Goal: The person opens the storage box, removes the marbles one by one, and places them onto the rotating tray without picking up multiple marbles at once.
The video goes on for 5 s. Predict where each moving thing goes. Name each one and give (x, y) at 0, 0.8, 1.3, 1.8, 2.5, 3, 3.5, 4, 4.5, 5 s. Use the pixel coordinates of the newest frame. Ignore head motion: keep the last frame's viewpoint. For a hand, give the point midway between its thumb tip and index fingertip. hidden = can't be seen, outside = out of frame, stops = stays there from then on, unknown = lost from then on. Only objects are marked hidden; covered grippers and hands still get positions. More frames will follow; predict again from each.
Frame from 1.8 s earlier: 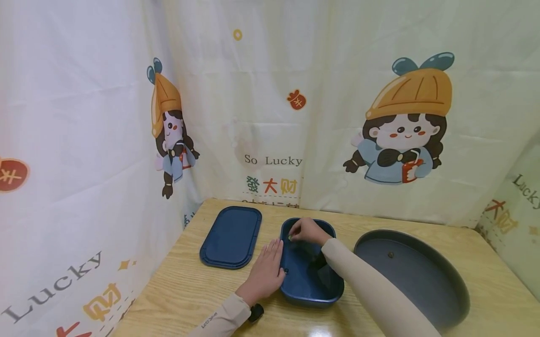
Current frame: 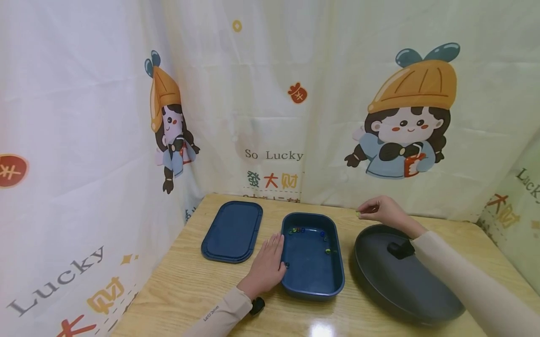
yellow-green glass marble: (359, 214) (388, 232) (389, 242) (380, 252) (377, 259) (375, 256) stops
right hand: (361, 217) (391, 236) (391, 247) (382, 257) (381, 264) (380, 262) (382, 255) (369, 231) (341, 217) (319, 216)

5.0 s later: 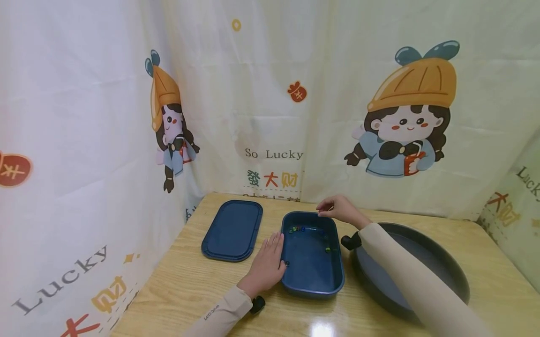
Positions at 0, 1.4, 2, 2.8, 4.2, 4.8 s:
clear teal glass marble: (291, 230) (291, 230) (291, 231) (289, 240) (294, 233) (307, 226)
right hand: (318, 215) (294, 234) (291, 235) (288, 243) (292, 235) (307, 229)

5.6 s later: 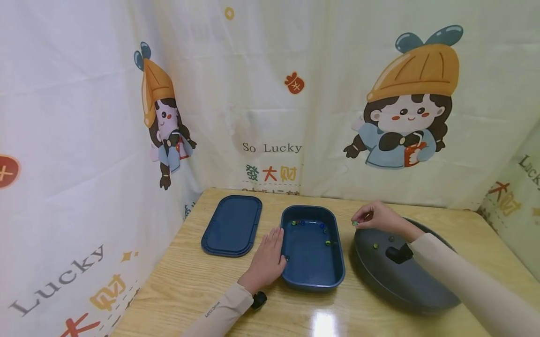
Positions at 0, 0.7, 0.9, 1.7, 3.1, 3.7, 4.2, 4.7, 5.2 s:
clear teal glass marble: (355, 224) (387, 242) (392, 247) (397, 253) hidden hidden (389, 242) stops
right hand: (356, 227) (390, 248) (395, 254) (401, 260) (352, 212) (316, 207) (307, 217) (305, 223) (304, 225)

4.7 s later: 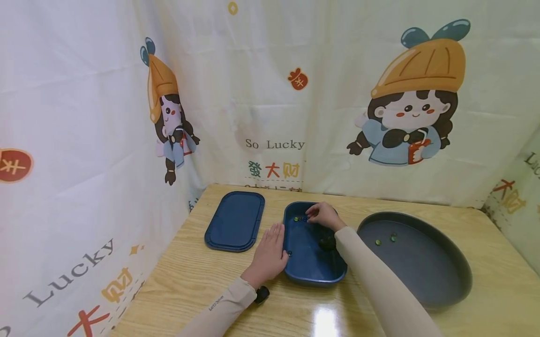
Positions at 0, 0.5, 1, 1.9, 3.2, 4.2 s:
blue glass marble: (305, 219) (305, 219) (306, 221) (296, 223) (296, 214) (340, 205)
right hand: (307, 219) (306, 221) (306, 223) (294, 225) (296, 215) (341, 207)

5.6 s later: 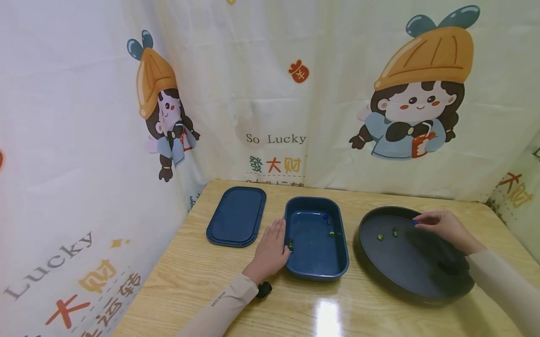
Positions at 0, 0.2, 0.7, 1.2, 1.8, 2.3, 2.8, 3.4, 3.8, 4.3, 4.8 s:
blue glass marble: (415, 223) (417, 225) (412, 228) (411, 229) (411, 229) (408, 232) stops
right hand: (418, 225) (420, 227) (416, 231) (416, 232) (418, 232) (419, 230) (400, 217) (352, 207) (318, 213) (294, 229) (293, 237)

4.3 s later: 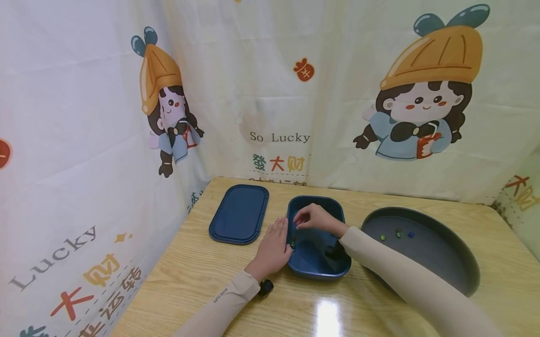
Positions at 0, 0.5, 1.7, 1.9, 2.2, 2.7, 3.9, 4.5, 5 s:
dark red glass marble: (294, 240) (294, 240) (294, 236) (294, 236) (295, 235) (299, 226) (354, 219) (395, 227) (416, 234)
right hand: (296, 228) (295, 236) (292, 237) (292, 237) (292, 237) (297, 228) (355, 223) (398, 232) (419, 239)

